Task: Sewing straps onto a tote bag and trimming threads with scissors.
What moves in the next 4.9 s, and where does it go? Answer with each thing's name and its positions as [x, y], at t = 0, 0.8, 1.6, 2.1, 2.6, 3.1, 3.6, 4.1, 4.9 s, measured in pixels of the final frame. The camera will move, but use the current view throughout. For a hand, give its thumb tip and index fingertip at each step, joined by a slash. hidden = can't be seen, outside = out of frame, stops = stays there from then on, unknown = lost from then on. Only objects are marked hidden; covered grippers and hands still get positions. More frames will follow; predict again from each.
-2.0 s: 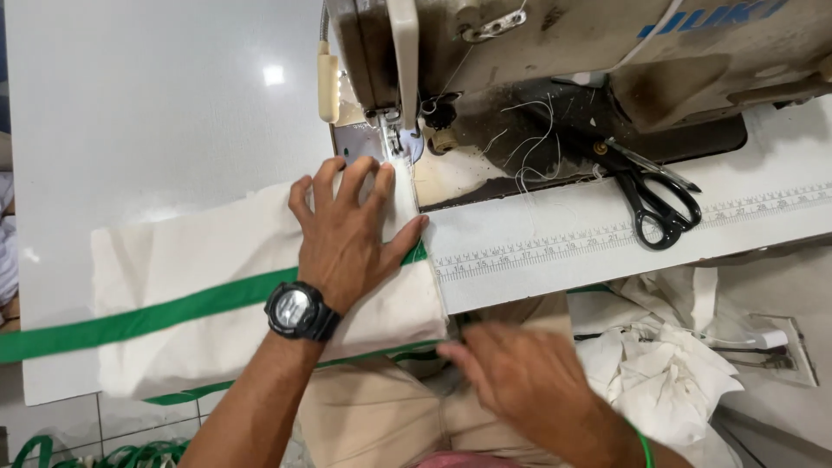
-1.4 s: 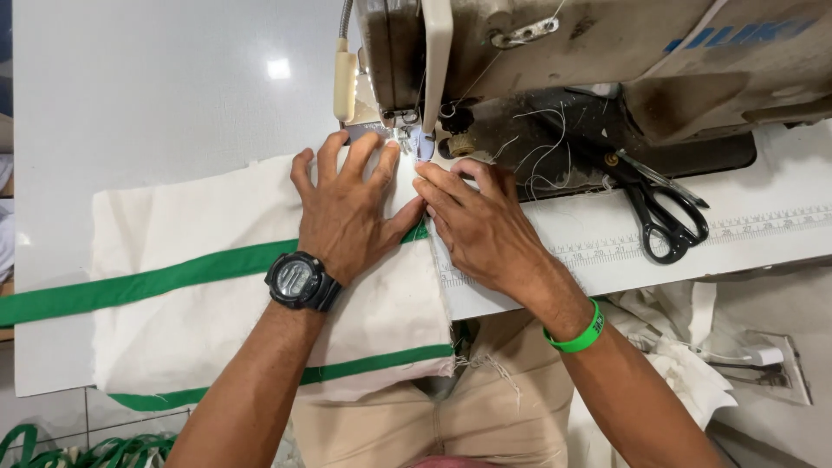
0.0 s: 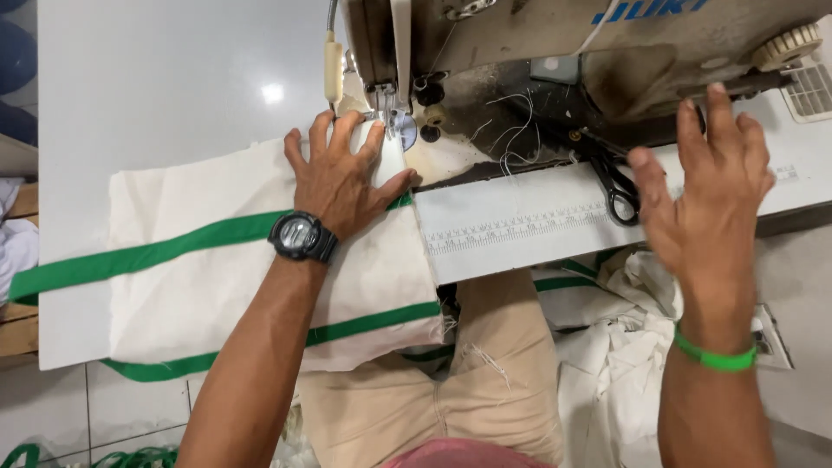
white tote bag with green straps: [266, 260] [287, 277] [320, 254] [281, 265] [278, 278] [281, 280] [298, 278] [289, 268] [274, 263]
left hand: [412, 176]/[377, 129] [181, 281]/[144, 255] unknown
right hand: [641, 160]/[681, 105] [428, 337]/[438, 330] [439, 328]/[456, 311] [431, 349]/[431, 334] [428, 369]/[437, 371] [434, 375]/[426, 371] [451, 371]/[450, 376] [455, 298]/[456, 276] [421, 270]/[417, 243]

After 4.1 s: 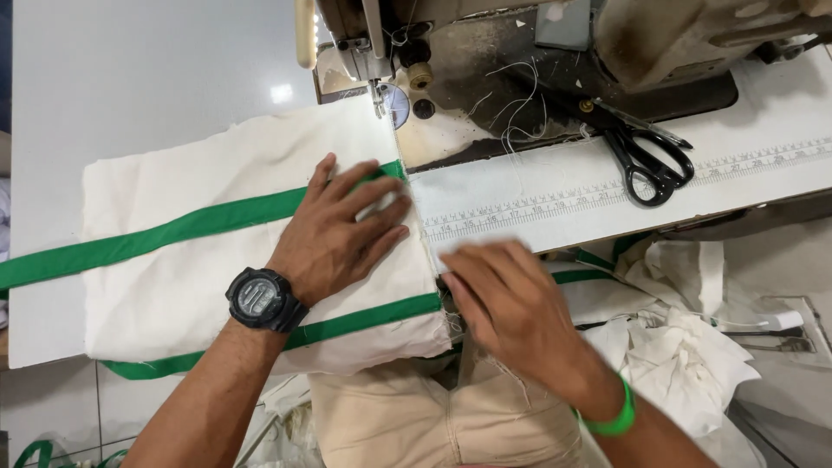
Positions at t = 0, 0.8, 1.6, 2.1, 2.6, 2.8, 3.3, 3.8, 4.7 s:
white tote bag with green straps: [260, 247] [244, 241] [245, 224] [244, 213] [242, 205] [241, 207] [241, 226] [259, 213] [259, 210]
left hand: [403, 230]/[407, 203] [401, 241]/[392, 187] [394, 211]/[386, 155] [387, 181]/[379, 130] [381, 167]/[373, 109] [377, 174]/[370, 134] [405, 318]/[400, 309] [410, 328]/[414, 314] [414, 322]/[425, 311]
right hand: [442, 279]/[443, 254] [407, 250]/[400, 220] [391, 222]/[394, 188] [383, 198]/[392, 166] [385, 182]/[390, 152] [447, 209]/[447, 173] [462, 285]/[454, 274] [436, 315]/[425, 319] [429, 316]/[427, 322]

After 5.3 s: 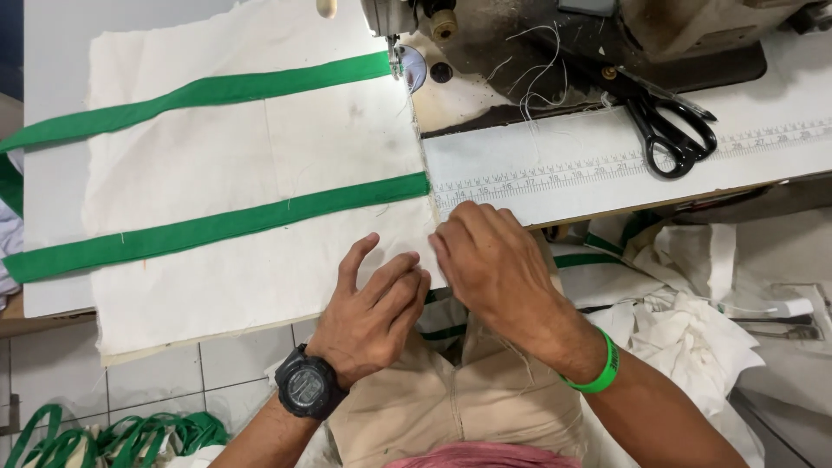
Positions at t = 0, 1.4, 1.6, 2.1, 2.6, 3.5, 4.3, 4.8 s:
white tote bag with green straps: [260, 169] [242, 171] [242, 171] [240, 173] [243, 171] [244, 152] [244, 124] [241, 93]
left hand: [424, 284]/[430, 277] [417, 284]/[421, 277] [415, 284]/[419, 281] [408, 282]/[414, 281] [429, 291]/[419, 287] [402, 163]/[406, 123] [390, 129]/[393, 92] [391, 110]/[376, 76]
right hand: [433, 237]/[444, 238] [459, 208]/[457, 203] [482, 180]/[475, 174] [524, 155]/[510, 136] [437, 268]/[427, 261] [430, 252]/[427, 249] [446, 211]/[421, 214] [437, 190]/[413, 190]

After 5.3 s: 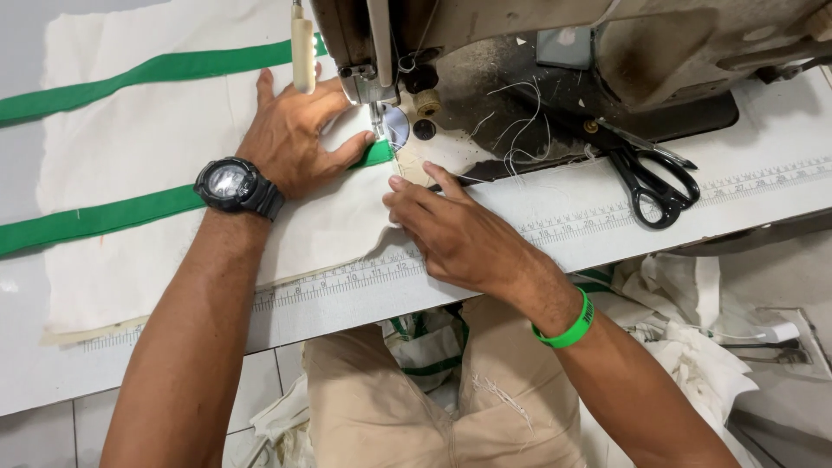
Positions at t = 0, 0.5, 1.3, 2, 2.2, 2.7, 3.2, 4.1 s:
white tote bag with green straps: [214, 143] [206, 135] [203, 113] [203, 97] [205, 98] [205, 92] [203, 65] [186, 40]
left hand: [368, 137]/[345, 123] [364, 143]/[355, 124] [374, 169]/[372, 143] [380, 184]/[381, 174] [378, 185]/[382, 172] [384, 187]/[376, 167] [374, 153]/[373, 141] [362, 115]/[351, 114]
right hand: [427, 233]/[388, 203] [398, 214]/[381, 209] [392, 208]/[380, 205] [398, 218]/[399, 193] [396, 223]/[385, 200] [395, 217]/[384, 204] [395, 197]/[384, 182] [404, 181]/[403, 143]

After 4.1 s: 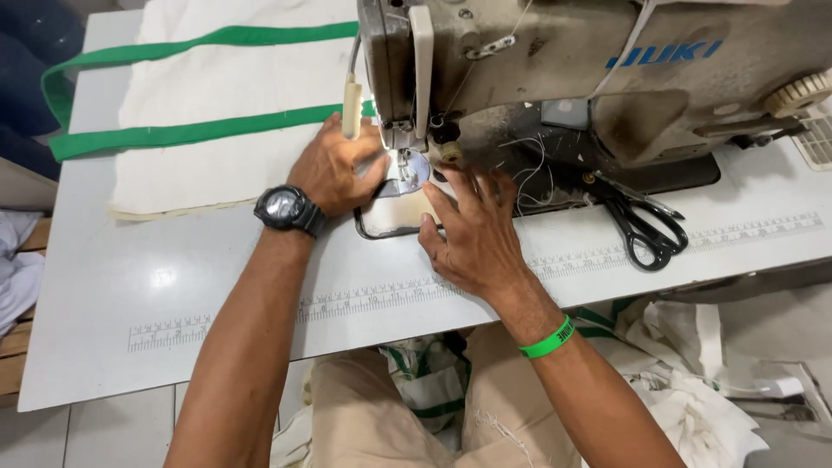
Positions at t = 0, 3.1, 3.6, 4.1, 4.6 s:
white tote bag with green straps: [254, 94] [237, 104] [249, 319] [262, 318] [261, 326]
left hand: [390, 160]/[381, 158] [281, 147]/[275, 142] [340, 301]/[309, 308] [349, 301]/[320, 254] outside/[425, 419]

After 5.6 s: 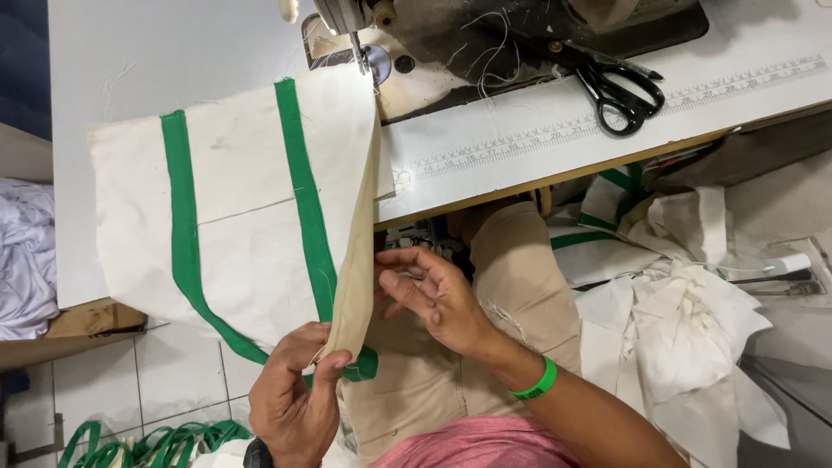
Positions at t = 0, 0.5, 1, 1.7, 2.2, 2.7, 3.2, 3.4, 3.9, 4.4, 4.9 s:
white tote bag with green straps: [241, 214] [241, 214] [276, 235] [249, 204] [256, 236] [261, 220] [266, 210] [262, 210] [256, 194] [254, 182] [257, 182]
left hand: [342, 353]/[329, 352] [290, 229]/[270, 201] [125, 240]/[100, 247] [156, 298]/[143, 311] [141, 334]/[126, 355] [153, 167]/[123, 154] [110, 146]/[99, 153] [107, 148]/[95, 146] [330, 132]/[331, 98] [368, 179]/[382, 140] [368, 184]/[386, 156]
right hand: [387, 281]/[377, 260] [380, 273]/[378, 250] [397, 257]/[415, 243] [393, 267]/[359, 229] [396, 271]/[366, 229] [395, 277]/[376, 237] [396, 272]/[382, 230] [400, 276]/[385, 230] [406, 276]/[396, 231] [396, 253]/[403, 237] [403, 221]/[391, 209]

